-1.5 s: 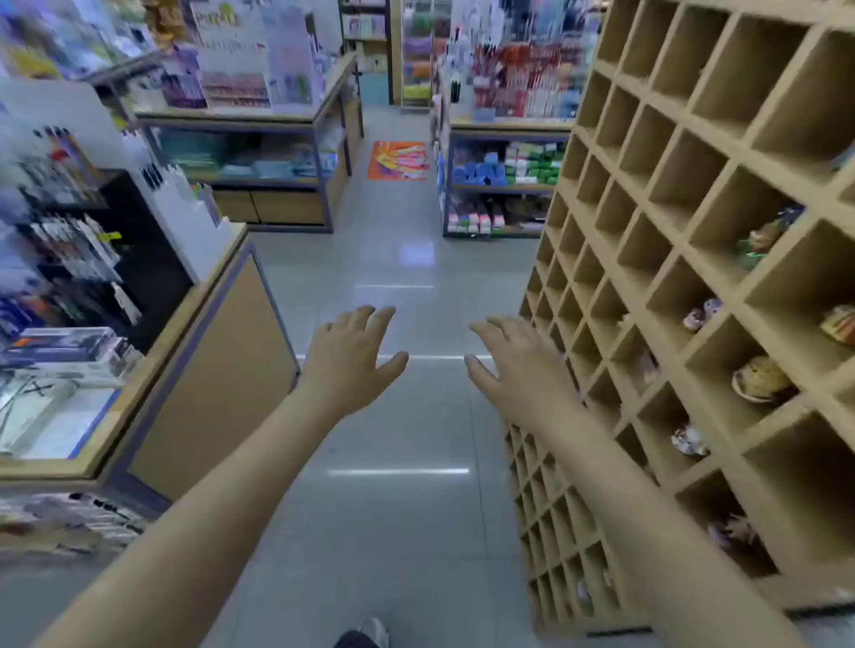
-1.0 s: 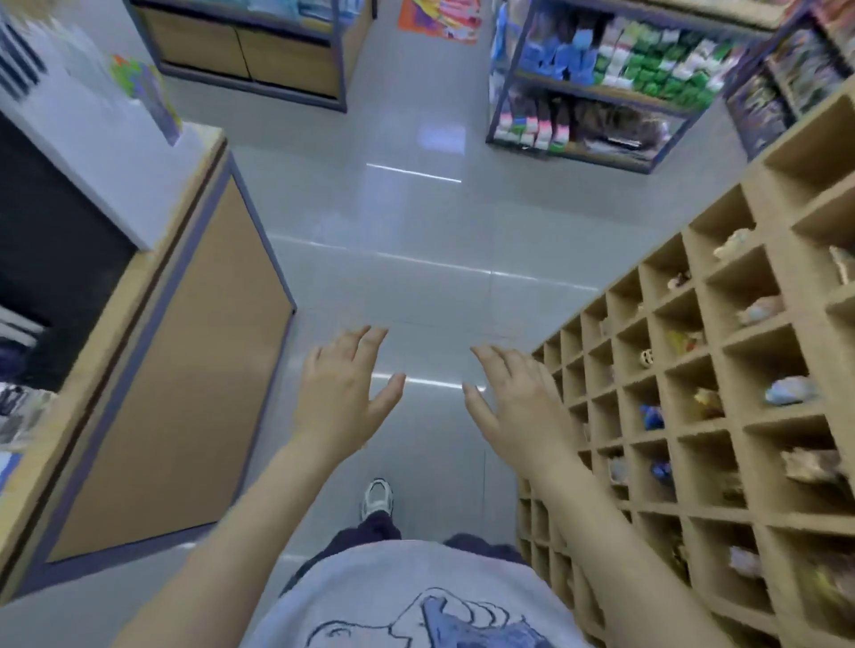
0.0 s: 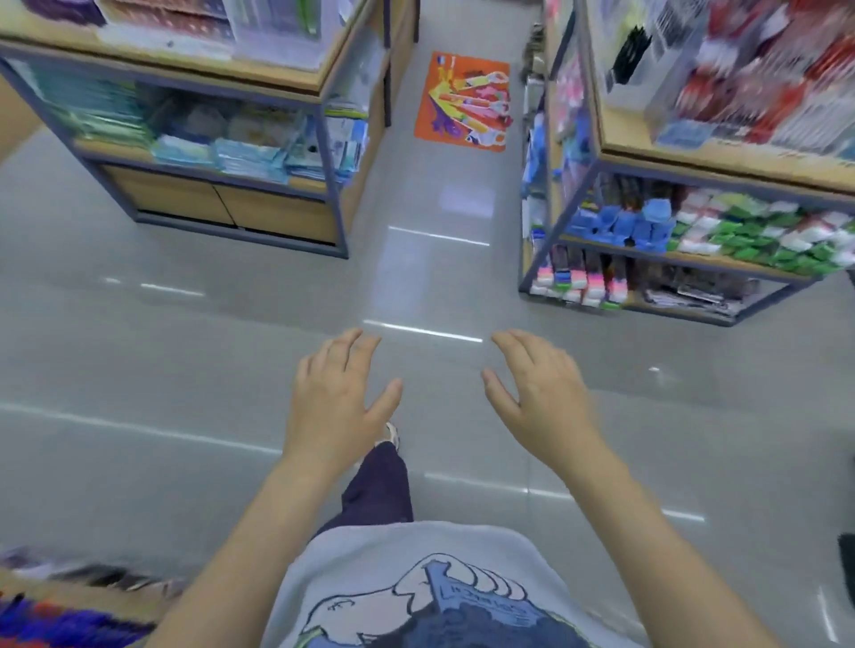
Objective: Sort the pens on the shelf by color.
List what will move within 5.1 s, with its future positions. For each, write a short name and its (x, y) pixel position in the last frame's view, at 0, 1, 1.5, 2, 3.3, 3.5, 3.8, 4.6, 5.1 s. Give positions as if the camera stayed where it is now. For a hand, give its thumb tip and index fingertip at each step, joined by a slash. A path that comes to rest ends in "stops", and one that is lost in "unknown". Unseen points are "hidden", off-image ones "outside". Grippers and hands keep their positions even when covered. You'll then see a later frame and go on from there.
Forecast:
left hand: (391, 379)/(370, 344) outside outside outside outside outside outside outside outside
right hand: (493, 369)/(501, 344) outside outside outside outside outside outside outside outside

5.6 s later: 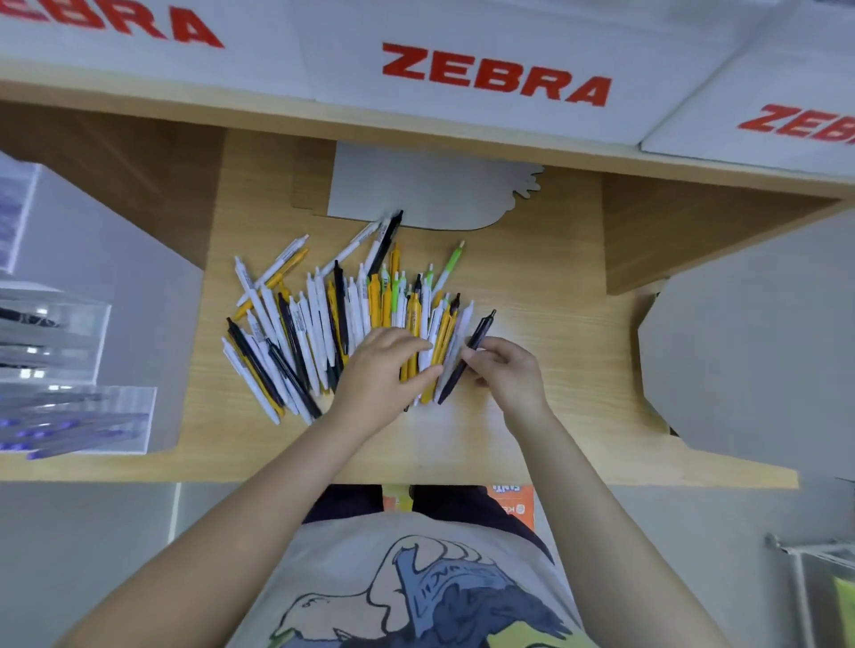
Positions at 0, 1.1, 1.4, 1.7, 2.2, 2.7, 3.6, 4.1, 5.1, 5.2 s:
black pen: (466, 355) (397, 383) (362, 378) (353, 374) (433, 363) (467, 342) (534, 294) stops
black pen: hidden hidden hidden hidden (488, 338) (552, 297) (551, 286) stops
white pen: (456, 347) (384, 363) (351, 368) (345, 369) (417, 355) (447, 339) (508, 279) (515, 366) (559, 376) (559, 373)
white pen: hidden hidden hidden hidden (497, 368) (559, 337) (565, 338) (555, 375) (565, 385) (577, 382)
yellow pen: hidden hidden (434, 353) (427, 355) (500, 365) (564, 328) (571, 342) (559, 378) (538, 389) (527, 381)
yellow pen: hidden hidden (444, 349) (440, 364) (508, 362) (573, 339) (575, 358) (572, 402) (580, 418) (597, 417)
left hand: (438, 364)/(428, 338) (412, 357)/(420, 350) (374, 360)/(387, 352) (363, 361)/(375, 351) (444, 352)/(450, 346) (477, 327)/(478, 327) (518, 296)/(516, 297) (531, 383)/(526, 385) (560, 382)/(559, 384) (548, 375)/(543, 377)
right hand: (462, 353)/(467, 349) (459, 352)/(457, 356) (419, 335)/(438, 346) (416, 340)/(438, 357) (489, 354)/(488, 354) (561, 313)/(559, 316) (565, 333)/(559, 339) (558, 376)/(554, 385) (575, 389)/(564, 406) (588, 381)/(590, 411)

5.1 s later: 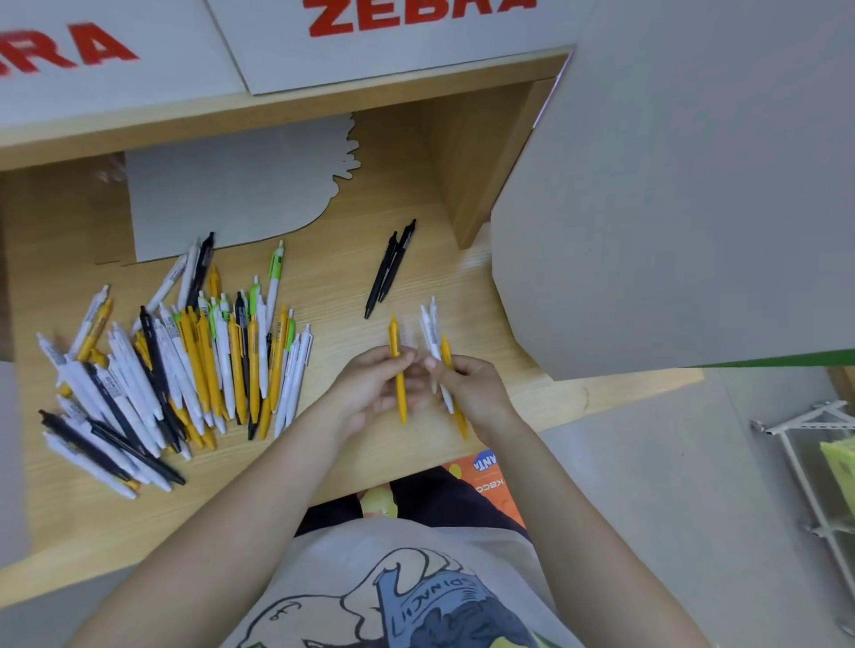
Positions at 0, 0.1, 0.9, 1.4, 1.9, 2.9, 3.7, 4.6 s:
white pen: (432, 347) (432, 345) (449, 330) (449, 330) (449, 330) (449, 330) (439, 346) (408, 343)
white pen: (441, 354) (452, 347) (465, 332) (465, 332) (465, 332) (465, 332) (458, 345) (452, 343)
yellow pen: (398, 370) (389, 365) (373, 353) (190, 383) hidden hidden hidden hidden
yellow pen: (453, 385) (469, 378) (435, 355) (272, 374) (283, 372) stops
pair of white pens: hidden hidden hidden (278, 398) (276, 382) (367, 341) (448, 346) (434, 344)
white pen with green clip: hidden hidden hidden hidden hidden (289, 351) (289, 351) (265, 365)
left hand: (416, 356)/(421, 357) (406, 352)/(407, 355) (382, 354)/(389, 347) (201, 373)/(168, 345) (250, 378)/(230, 331) (369, 360)/(364, 357) (437, 356)/(434, 338) (245, 375)/(200, 328)
right hand: (429, 358)/(428, 379) (442, 346)/(453, 375) (432, 350)/(433, 334) (251, 368)/(253, 349) (275, 360)/(290, 363) (371, 335)/(363, 343) (458, 356)/(459, 341) (280, 357)/(296, 352)

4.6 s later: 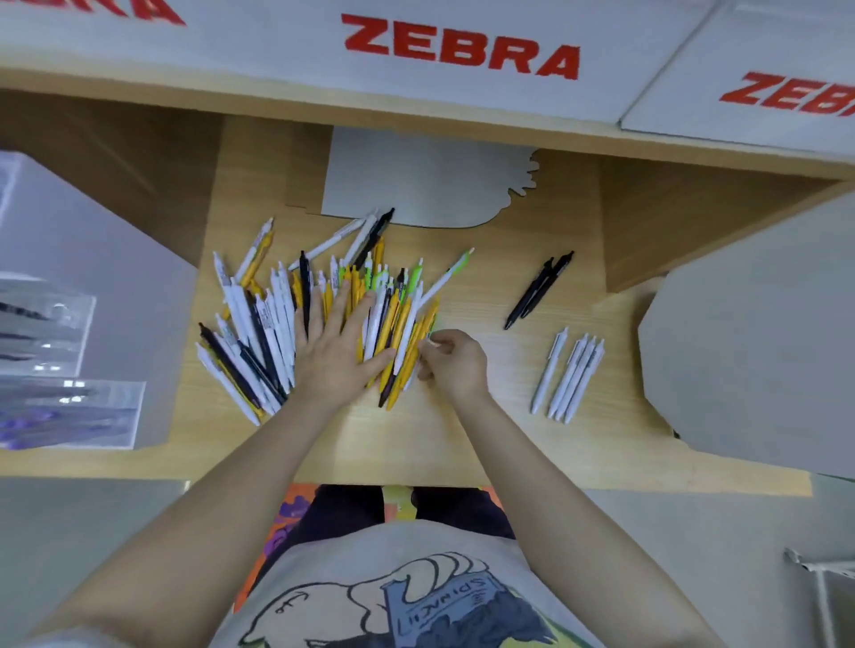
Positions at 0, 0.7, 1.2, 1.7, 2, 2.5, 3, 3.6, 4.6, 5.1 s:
yellow pen: (412, 357) (394, 346) (389, 356) stops
white pen with green clip: (427, 345) (396, 338) (400, 336) (401, 338) (420, 329) (409, 257) (424, 234) (397, 288) (221, 387) (141, 390)
white pen with green clip: (445, 278) (445, 278) (445, 278) (445, 278) (445, 278) (415, 259) (427, 255) (430, 289) (294, 365) (240, 390)
pile of mixed pens: (321, 337) (300, 328) (297, 329) (294, 327) (293, 330) (292, 326) (294, 326) (295, 326) (265, 325) (265, 325)
left hand: (393, 346)/(366, 291) (368, 347)/(340, 285) (381, 347)/(372, 292) (369, 348)/(348, 287) (369, 345)/(364, 291) (369, 332)/(360, 282) (368, 332)/(360, 283) (362, 340)/(354, 285) (271, 359)/(286, 368) (215, 378)/(226, 388)
right hand: (424, 340)/(434, 339) (395, 336)/(403, 332) (409, 331)/(419, 338) (412, 336)/(415, 339) (427, 328)/(436, 336) (384, 253)/(408, 275) (420, 248)/(419, 259) (397, 301)/(412, 313) (269, 371)/(261, 373) (232, 328)/(256, 310)

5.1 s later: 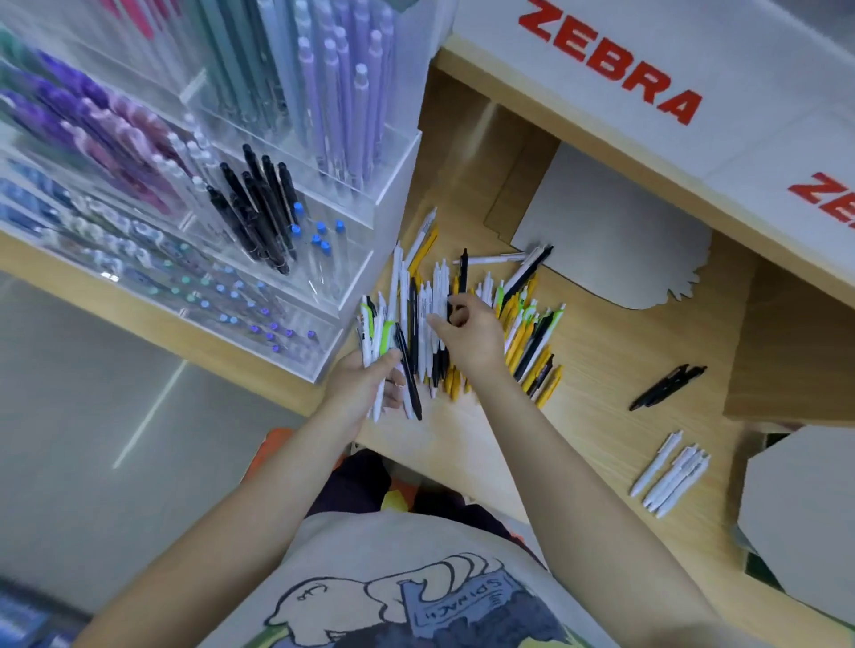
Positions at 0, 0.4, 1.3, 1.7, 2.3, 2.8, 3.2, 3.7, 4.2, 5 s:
white pen: (656, 464) (656, 464) (656, 464) (656, 464) (656, 464) (656, 464) (656, 464) (656, 464) (656, 464) (676, 477)
white pen with green clip: (367, 341) (352, 330) (362, 338) (341, 358) (336, 363) (340, 365) (350, 362) (634, 431) (814, 527) (812, 498)
white pen with green clip: (382, 363) (372, 353) (385, 347) (360, 362) (359, 365) (360, 365) (370, 362) (579, 405) (699, 480) (720, 471)
pair of white pens: hidden hidden (408, 347) (377, 362) (379, 370) (381, 366) (390, 362) (551, 395) (641, 458) (659, 462)
bunch of white pens: hidden hidden hidden (421, 337) (413, 345) (415, 347) (427, 342) (652, 431) outside (772, 514)
left hand: (396, 350)/(398, 362) (384, 339)/(393, 354) (412, 353)/(419, 344) (382, 366)/(388, 361) (383, 366)/(392, 361) (389, 367)/(396, 356) (397, 367)/(405, 352) (562, 410)/(567, 405) (643, 468)/(651, 469) (662, 469)/(668, 470)
right hand: (431, 314)/(447, 307) (419, 320)/(444, 308) (415, 340)/(411, 361) (417, 331)/(440, 326) (415, 331)/(433, 329) (422, 344)/(432, 346) (432, 326)/(441, 343) (563, 388)/(545, 390) (722, 507)/(716, 516) (681, 491)/(676, 477)

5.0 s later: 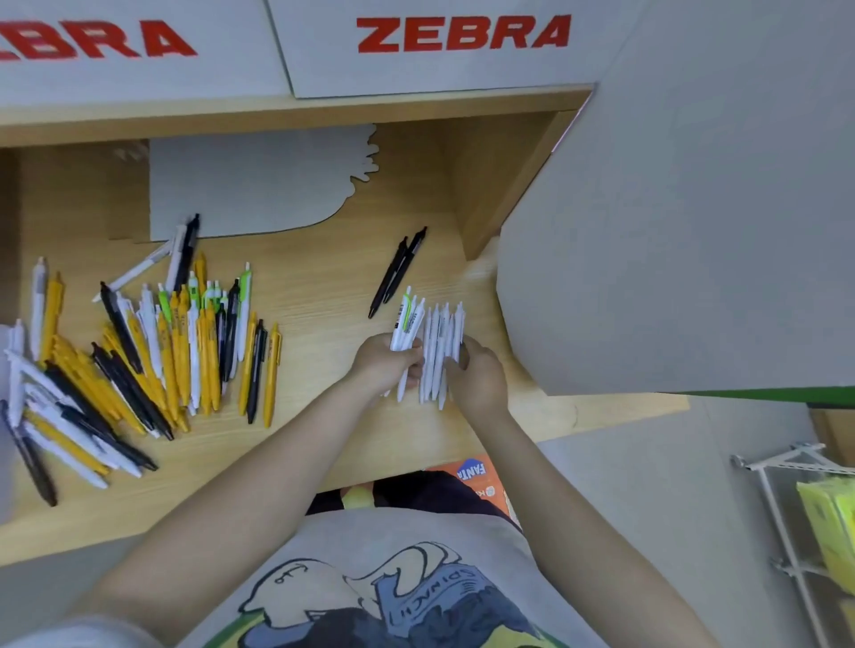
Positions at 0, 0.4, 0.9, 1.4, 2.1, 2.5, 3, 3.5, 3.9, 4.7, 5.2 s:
black pen: (387, 278) (387, 278) (388, 277) (404, 249) stops
black pen: (406, 265) (406, 265) (405, 264) (418, 248) stops
white pen: (426, 354) (428, 358) (417, 356) (403, 353) stops
white pen with green clip: (399, 334) (395, 342) (302, 303) (278, 306) (322, 328) (277, 376) (272, 356) (242, 339) (242, 339) (261, 279) (271, 262)
white pen with green clip: (406, 338) (399, 349) (323, 318) (315, 324) (296, 348) (286, 366) (242, 388) (319, 348) (353, 337) (295, 273) (286, 262)
pair of white pens: (410, 350) (406, 356) (336, 320) (331, 327) (319, 350) (315, 380) (276, 385) (313, 372) (305, 369) (264, 352) (297, 339)
bunch of white pens: (453, 350) (449, 354) (417, 357) stops
left hand: (417, 354)/(422, 351) (418, 357)/(418, 353) (348, 315)/(356, 316) (344, 323)/(352, 319) (330, 346)/(345, 340) (320, 369)/(328, 361) (282, 389)/(283, 368) (322, 376)/(341, 356) (311, 372)/(316, 355) (267, 352)/(273, 339) (306, 341)/(308, 329)
right hand: (452, 358)/(447, 347) (438, 356)/(455, 337) (370, 305)/(390, 261) (389, 289)/(403, 248) (362, 315)/(370, 335) (333, 350)/(330, 363) (330, 334)/(340, 322) (311, 356)/(324, 366) (348, 324)/(358, 336) (312, 303)/(323, 296) (305, 355)/(306, 346)

